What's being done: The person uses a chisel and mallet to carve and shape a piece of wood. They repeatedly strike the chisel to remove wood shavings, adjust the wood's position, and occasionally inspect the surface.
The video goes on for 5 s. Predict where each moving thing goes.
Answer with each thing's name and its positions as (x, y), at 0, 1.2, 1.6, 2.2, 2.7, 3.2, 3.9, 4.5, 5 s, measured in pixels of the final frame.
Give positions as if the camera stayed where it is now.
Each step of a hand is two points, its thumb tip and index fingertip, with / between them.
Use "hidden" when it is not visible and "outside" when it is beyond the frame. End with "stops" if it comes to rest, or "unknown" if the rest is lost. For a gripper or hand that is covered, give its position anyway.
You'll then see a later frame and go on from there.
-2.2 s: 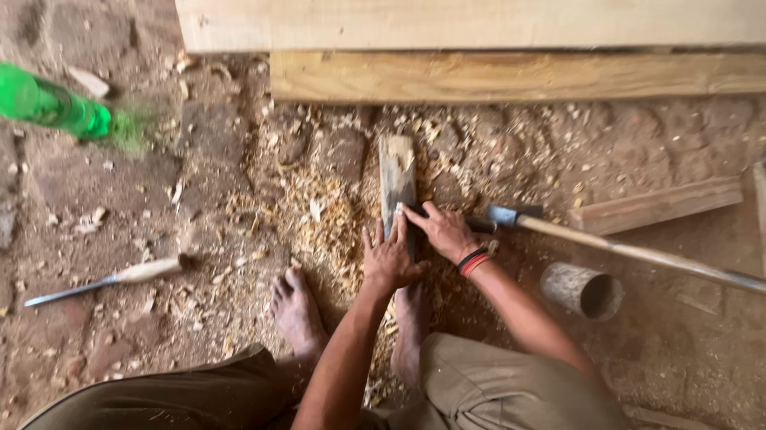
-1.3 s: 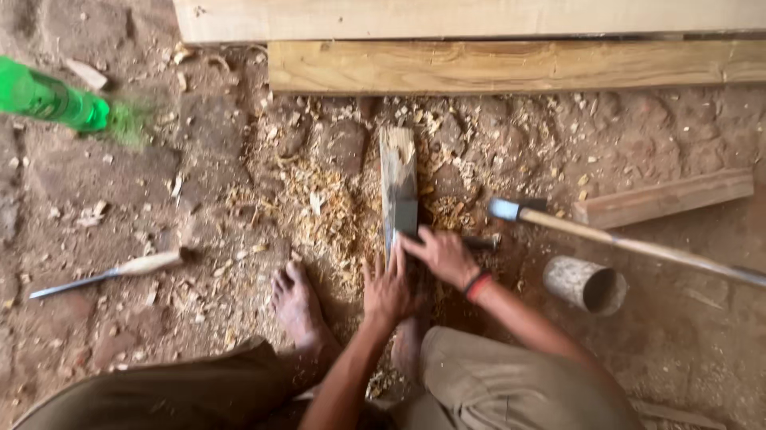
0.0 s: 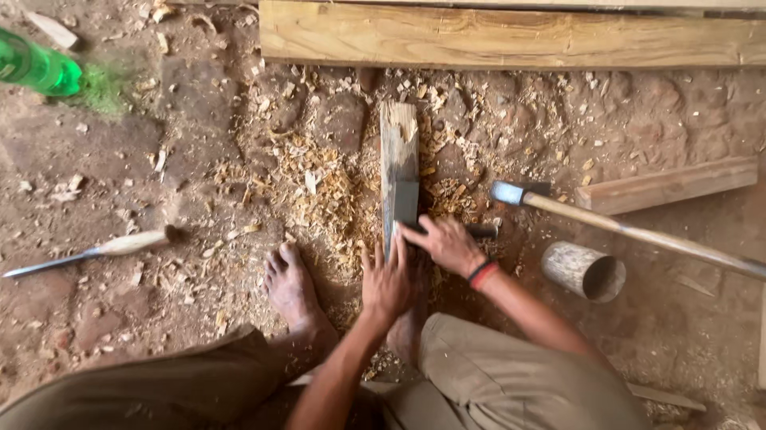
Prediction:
dark flat metal blade: (446, 231) (449, 195) (453, 212) (450, 218) (447, 207) (440, 231) (442, 222) (447, 215) (449, 217)
left hand: (426, 268)/(399, 223) (422, 251)/(398, 193) (421, 262)/(408, 218) (432, 267)/(402, 217) (427, 262)/(396, 200) (436, 296)/(405, 248) (428, 264)/(394, 218) (432, 262)/(398, 218) (435, 261)/(398, 217)
right hand: (436, 227)/(398, 223) (435, 195)/(401, 184) (435, 207)/(405, 201) (431, 213)/(400, 209) (433, 205)/(398, 193) (431, 227)/(394, 217) (432, 217)/(397, 206) stops

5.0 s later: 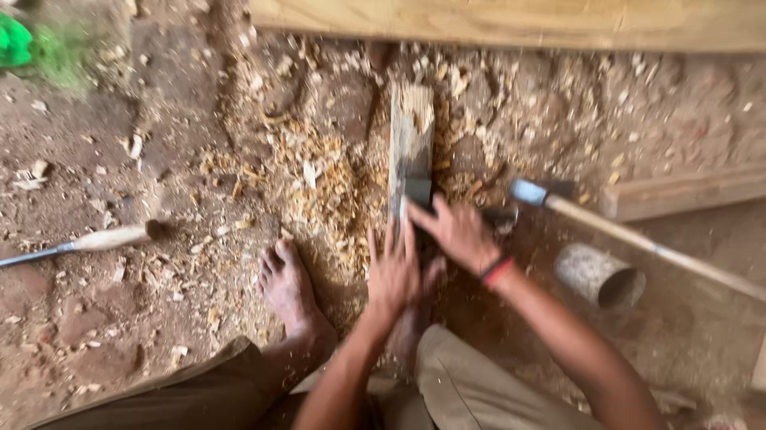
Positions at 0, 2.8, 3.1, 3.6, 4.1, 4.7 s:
dark flat metal blade: (461, 213) (480, 206) (466, 190) (466, 204) (471, 206) (473, 215)
left hand: (445, 261)/(405, 213) (446, 217)/(409, 175) (438, 239)/(401, 194) (439, 260)/(402, 215) (441, 257)/(406, 212) (444, 269)/(407, 224)
right hand: (444, 209)/(407, 200) (437, 207)/(420, 186) (440, 200)/(411, 183) (439, 211)/(403, 200) (447, 209)/(409, 200) (450, 217)/(413, 211)

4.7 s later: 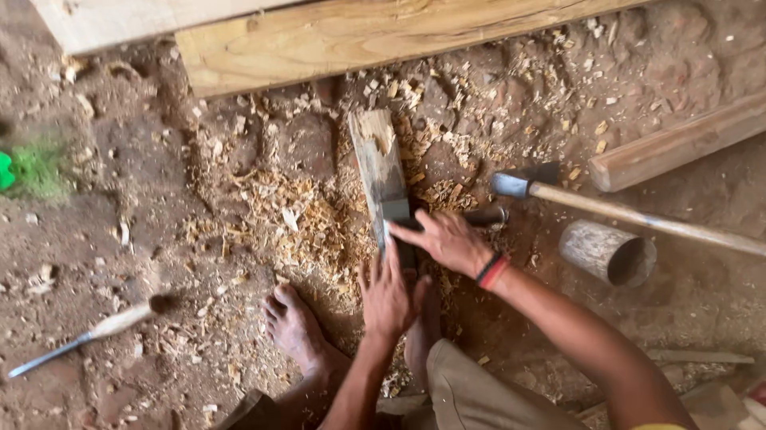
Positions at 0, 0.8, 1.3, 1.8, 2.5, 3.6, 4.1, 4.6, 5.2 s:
dark flat metal blade: (446, 221) (443, 233) (454, 289) (472, 282) (650, 283) (631, 253) (569, 242) (461, 234) (460, 248)
left hand: (428, 277)/(387, 241) (369, 204)/(373, 191) (413, 240)/(403, 217) (431, 247)/(417, 217) (389, 216)/(379, 210) (395, 217)/(385, 208) (466, 233)/(443, 208) (422, 199)/(417, 191) (419, 194)/(412, 187)
right hand: (427, 226)/(389, 228) (434, 217)/(420, 188) (436, 277)/(420, 250) (460, 275)/(448, 244) (635, 282)/(633, 261) (623, 256)/(626, 252) (579, 256)/(567, 237) (466, 254)/(462, 222) (459, 262)/(461, 226)

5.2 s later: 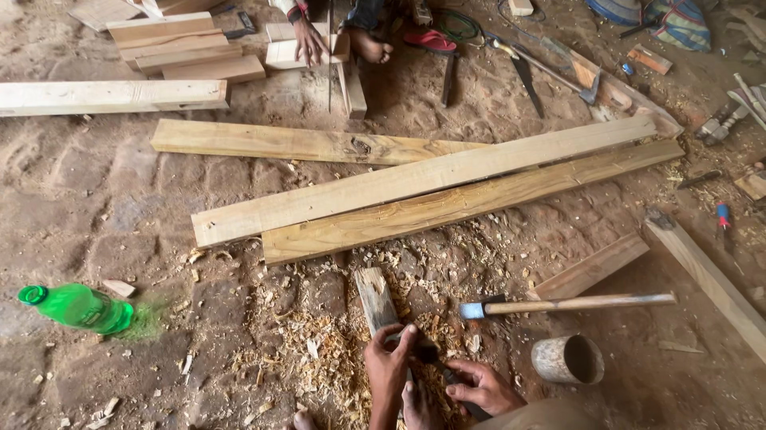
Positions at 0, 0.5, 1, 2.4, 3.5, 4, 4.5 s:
right hand: (450, 388)/(445, 361) (454, 385)/(445, 364) (453, 391)/(442, 373) (450, 390)/(442, 370) (448, 393)/(441, 371) stops

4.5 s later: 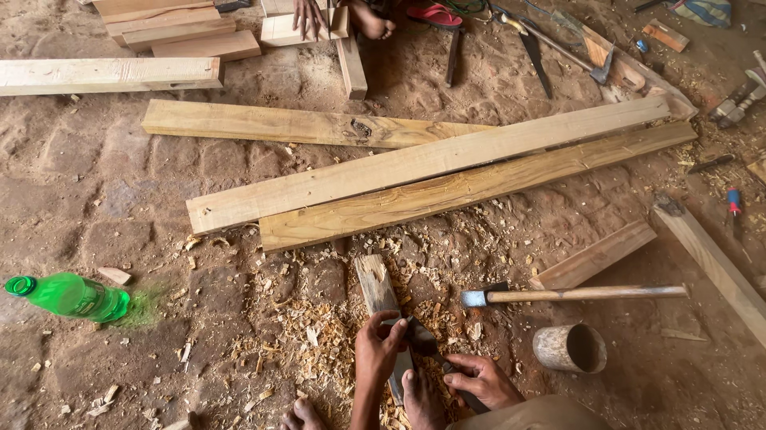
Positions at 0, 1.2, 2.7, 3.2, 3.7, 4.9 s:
left hand: (404, 323)/(396, 313) (397, 324)/(380, 311) (414, 330)/(400, 326) (416, 327)/(405, 323) (414, 327)/(407, 325) (401, 325)/(396, 325)
right hand: (450, 378)/(447, 360) (446, 383)/(435, 365) (445, 380)/(436, 367) (447, 381)/(437, 364) (448, 383)/(437, 367) (443, 385)/(433, 370)

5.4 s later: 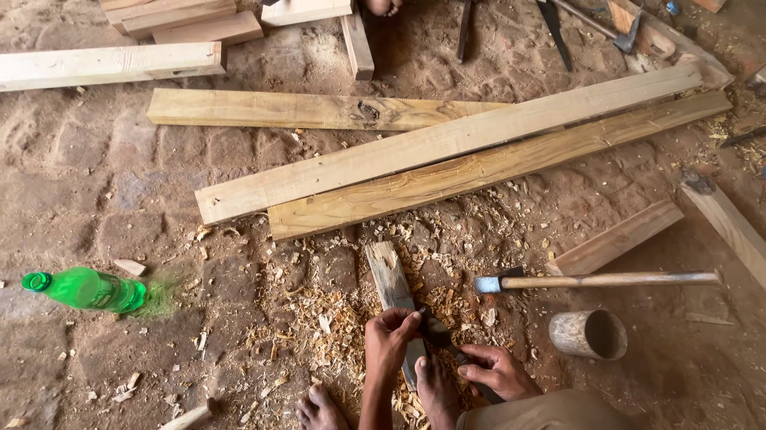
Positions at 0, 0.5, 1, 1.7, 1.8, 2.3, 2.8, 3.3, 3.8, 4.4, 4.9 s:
dark flat metal blade: (457, 355) (457, 355) (454, 356) (447, 351) (449, 351) (446, 349) (444, 354) (446, 350) (445, 346) (440, 346) (434, 347)
left hand: (415, 316)/(416, 318) (418, 318)/(419, 317) (417, 316)/(412, 320) (416, 314)/(415, 319) (416, 314)/(416, 318) (412, 311)/(415, 312) (411, 312)/(411, 309) (413, 307)/(411, 312) (412, 307)/(410, 303) (410, 309)/(411, 307) (403, 311)/(403, 311)
right hand: (464, 369)/(462, 350) (463, 371)/(451, 358) (462, 373)/(456, 351) (459, 367)/(455, 352) (460, 367)/(455, 351) (462, 400)/(457, 364) (455, 374)/(443, 356) (457, 368)/(450, 349) (454, 363)/(452, 343) (451, 364)/(446, 343) (448, 365)/(438, 347)

